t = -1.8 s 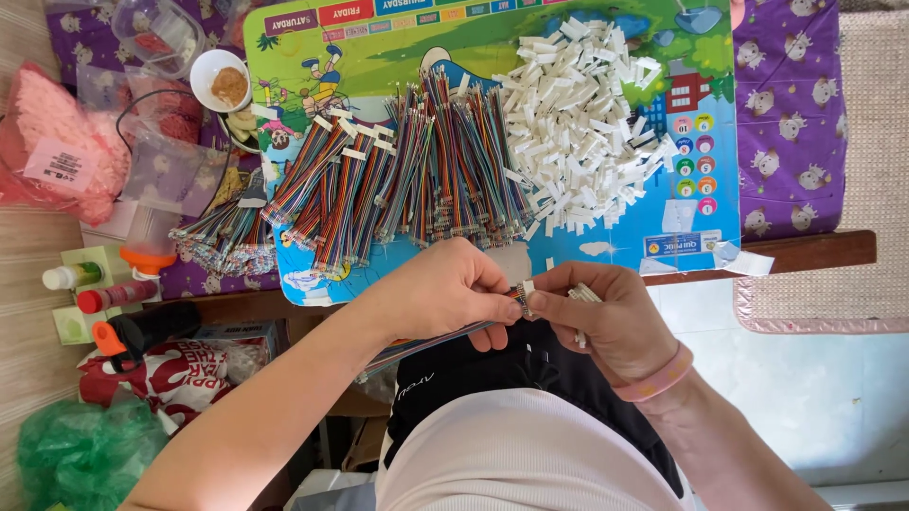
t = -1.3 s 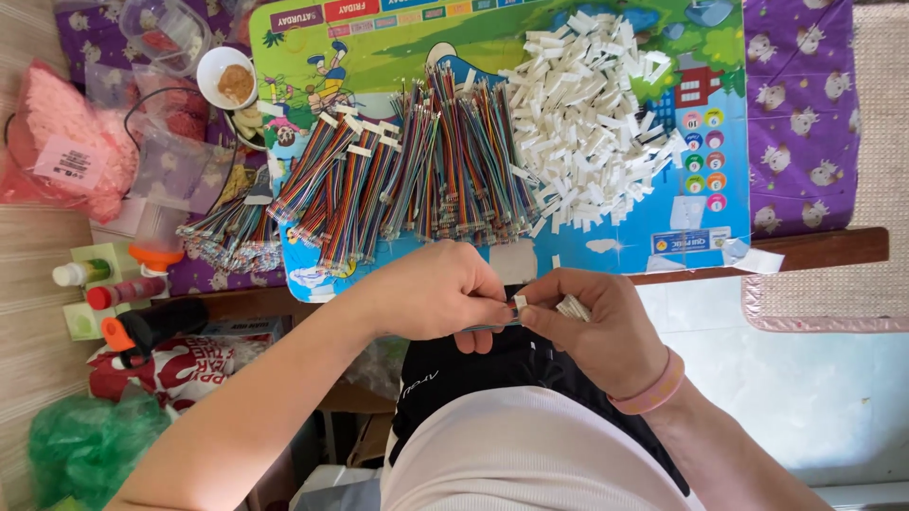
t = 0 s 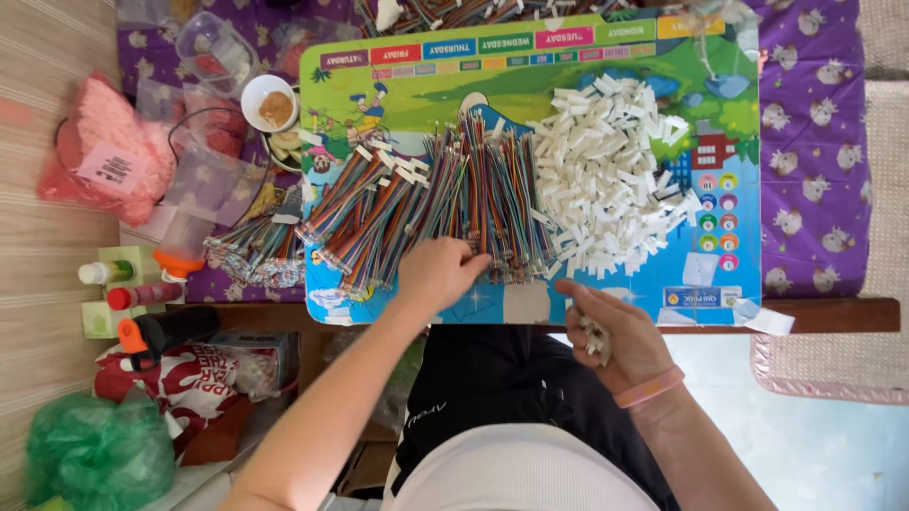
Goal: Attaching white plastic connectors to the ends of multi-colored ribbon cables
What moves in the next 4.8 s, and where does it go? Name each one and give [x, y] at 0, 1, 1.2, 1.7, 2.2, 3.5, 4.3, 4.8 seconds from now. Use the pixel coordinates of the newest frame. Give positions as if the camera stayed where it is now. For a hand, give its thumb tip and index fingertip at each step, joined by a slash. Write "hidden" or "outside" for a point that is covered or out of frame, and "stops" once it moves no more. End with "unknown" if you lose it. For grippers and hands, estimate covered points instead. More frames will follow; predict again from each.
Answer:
multi-colored ribbon cable: hidden [523, 257] [515, 281] [548, 343] [548, 349] [543, 350] [534, 340] [537, 351]
handful of white plastic connectors: [595, 339] [588, 356] [597, 350] [623, 331] [636, 304] [638, 332] [622, 331] [619, 332]
left hand: [490, 264]/[468, 280] [555, 288]/[561, 286] [513, 239]/[528, 239] [585, 302]/[589, 307] [583, 320]/[594, 313] [583, 324]/[586, 318] [576, 311]/[576, 312] [575, 320]/[575, 318]
right hand: [579, 289]/[559, 286] [540, 324]/[537, 335] [547, 348]/[538, 367] [585, 275]/[571, 276] [585, 289]/[579, 281] [608, 277]/[584, 289] [591, 260]/[614, 325] [590, 261]/[613, 331]

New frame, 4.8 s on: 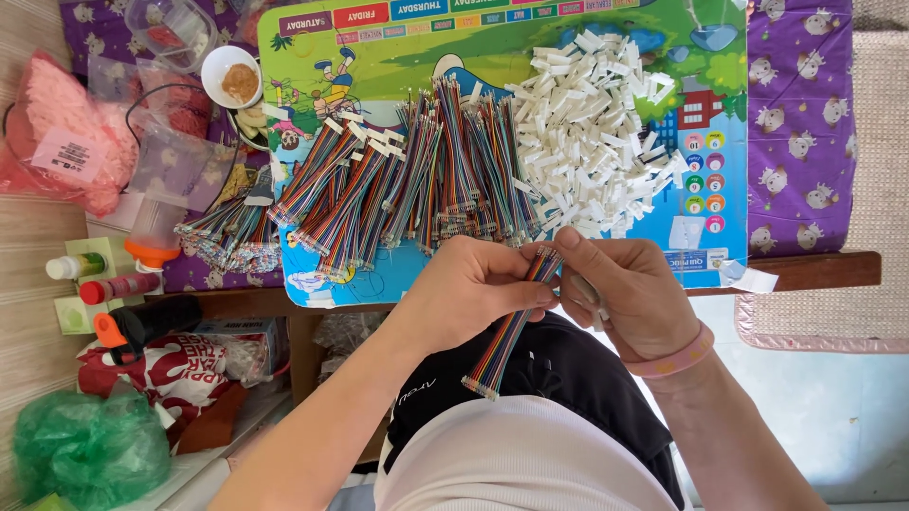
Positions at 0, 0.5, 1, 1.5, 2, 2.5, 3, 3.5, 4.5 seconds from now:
multi-colored ribbon cable: [511, 325] [515, 330] [508, 330] [504, 327] [507, 314] [492, 319] [480, 309] [483, 329] [449, 322]
handful of white plastic connectors: [592, 301] [596, 299] [592, 300] [585, 313] [594, 296] [583, 297] [589, 284] [584, 310] [610, 330]
white plastic connector: hidden hidden hidden hidden hidden hidden hidden [545, 276] [546, 297]
left hand: [549, 291]/[550, 288] [557, 299]/[554, 296] [555, 303]/[552, 293] [550, 295]/[547, 297] [558, 263]/[562, 272] [555, 270]/[556, 279] [537, 266]/[542, 270] [543, 308]/[551, 305] [523, 311]/[526, 315]
right hand: [562, 229]/[587, 301] [560, 228]/[583, 288] [568, 234]/[569, 284] [542, 235]/[538, 280] [572, 216]/[571, 281] [569, 223]/[567, 292] [588, 262]/[534, 221] [547, 278]/[526, 252] [558, 304]/[542, 283]

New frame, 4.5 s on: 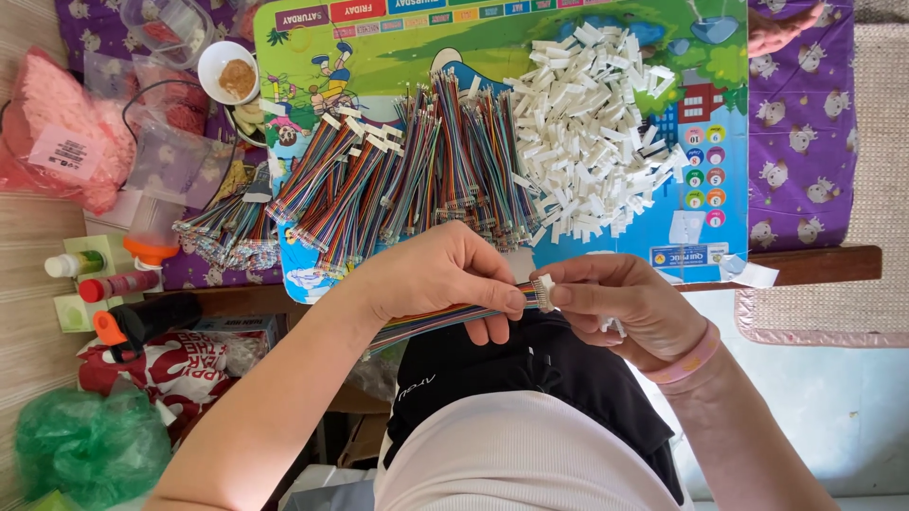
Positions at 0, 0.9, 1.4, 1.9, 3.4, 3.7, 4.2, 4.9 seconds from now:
multi-colored ribbon cable: [447, 318] [446, 329] [454, 325] [508, 288] [501, 287] [504, 286] hidden hidden
handful of white plastic connectors: [609, 325] [592, 330] [582, 303] [584, 325] [586, 326] [575, 329] [570, 302] [563, 285]
white plastic connector: [545, 292] [538, 293] [530, 295] [536, 283] [530, 289] [525, 284] hidden hidden
left hand: [522, 306]/[525, 311] [520, 309]/[523, 320] [524, 309]/[526, 323] [521, 292]/[507, 318] [514, 296]/[500, 307] [513, 296]/[504, 301] [477, 187]/[465, 198] [496, 218]/[485, 234]
right hand: [557, 299]/[541, 278] [543, 301]/[541, 292] [533, 309]/[535, 295] [537, 294]/[536, 287] [535, 297]/[533, 292] [528, 289]/[525, 287] [543, 252]/[533, 262] [538, 236]/[521, 235]

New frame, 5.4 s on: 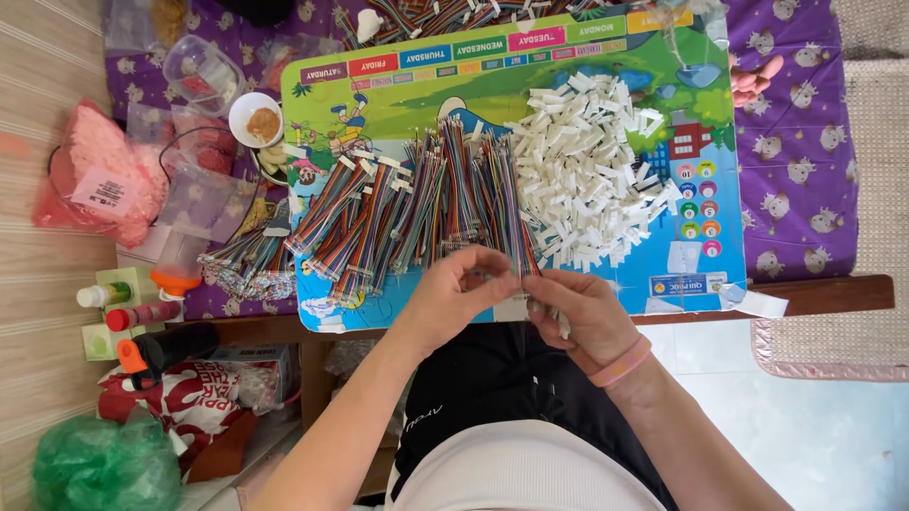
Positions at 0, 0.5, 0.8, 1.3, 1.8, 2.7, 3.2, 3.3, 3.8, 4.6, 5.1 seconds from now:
multi-colored ribbon cable: [516, 227] [511, 254] [544, 240] [503, 259] [505, 286] [509, 349] [507, 345] [507, 345] [506, 347] [515, 347] [506, 354]
handful of white plastic connectors: [560, 321] [570, 356] [576, 358] hidden hidden [595, 320] [601, 298] [601, 297] [591, 333] [588, 334] [597, 342]
left hand: [514, 282]/[508, 269] [519, 281]/[538, 286] [556, 320]/[562, 296] [523, 257]/[535, 261] [498, 209]/[515, 207] [548, 306]/[554, 307] [547, 298]/[553, 305] [549, 299]/[553, 307] [547, 301]/[551, 308] [558, 299]/[563, 308] [544, 301]/[549, 304]
right hand: [529, 279]/[519, 280] [536, 312]/[532, 338] [539, 314]/[530, 326] [524, 346]/[533, 375] [530, 370]/[522, 387] [556, 274]/[549, 269] [550, 285]/[554, 279] [550, 287]/[552, 282] [555, 289]/[555, 285] [562, 290]/[566, 287] [564, 294]/[562, 291]

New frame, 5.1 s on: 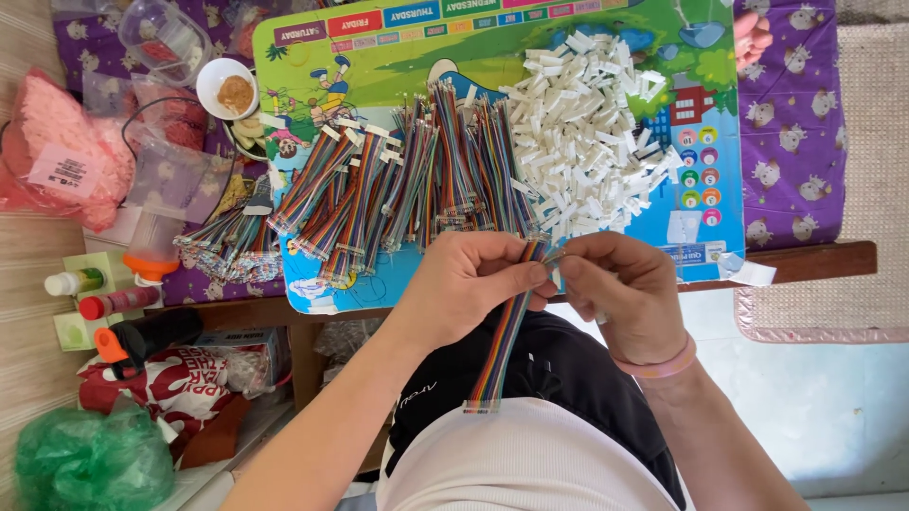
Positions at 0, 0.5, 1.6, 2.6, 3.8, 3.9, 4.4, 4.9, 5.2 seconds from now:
multi-colored ribbon cable: [507, 329] [502, 328] [506, 333] [506, 336] [493, 350] [487, 348] [490, 278] [496, 268] [488, 271]
handful of white plastic connectors: [599, 314] [606, 307] [610, 298] [590, 293] [575, 298] [576, 308] [571, 304] [580, 296] [585, 300]
left hand: [547, 274]/[551, 276] [544, 273]/[547, 283] [549, 274]/[549, 276] [547, 283]/[548, 280] [546, 283]/[551, 297] [544, 285]/[544, 297] [533, 270]/[543, 277] [532, 264]/[540, 265] [528, 264]/[531, 265]
right hand: [565, 265]/[563, 263] [565, 254]/[562, 256] [581, 241]/[555, 238] [557, 234]/[548, 259] [542, 243]/[538, 248] [539, 250]/[530, 250] [540, 242]/[530, 240] [565, 236]/[535, 235] [563, 246]/[538, 252]

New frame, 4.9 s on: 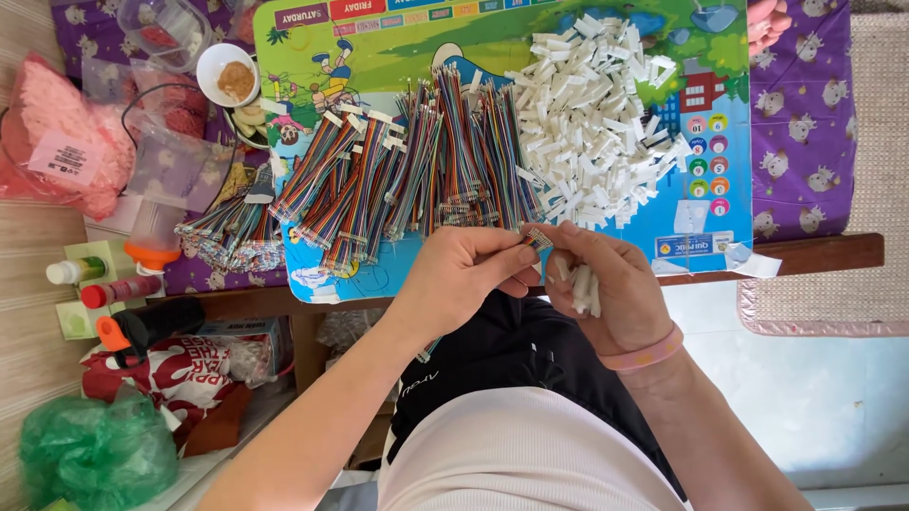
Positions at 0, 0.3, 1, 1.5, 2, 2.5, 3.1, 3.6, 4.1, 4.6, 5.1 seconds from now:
multi-colored ribbon cable: [497, 258] [490, 261] [471, 311] [472, 333] [463, 326] [479, 340] [463, 326] [467, 325] [475, 320] [487, 316] [526, 296]
handful of white plastic connectors: [582, 287] [587, 291] [583, 280] [590, 301] [589, 306] [597, 311] [615, 327] [621, 330] [625, 329] [605, 298] [591, 302]
white plastic connector: hidden hidden hidden hidden [553, 266] [547, 287] [548, 298] [552, 302] [557, 298] [552, 300] [545, 294]
left hand: [534, 254]/[542, 256] [530, 254]/[533, 255] [527, 273]/[534, 269] [535, 308]/[546, 302] [522, 295]/[531, 290] [536, 315]/[545, 310] [536, 321]/[540, 320] [539, 321]/[544, 322] [541, 311]/[545, 318] [530, 308]/[539, 318] [531, 309]/[532, 326]
right hand: [568, 226]/[537, 225] [566, 236]/[539, 242] [582, 255]/[551, 234] [557, 265]/[541, 245] [552, 270]/[535, 259] [557, 270]/[545, 269] [560, 307]/[547, 293] [564, 312]/[552, 295] [565, 309]/[553, 292] [555, 311]/[550, 297] [543, 307]/[544, 295]

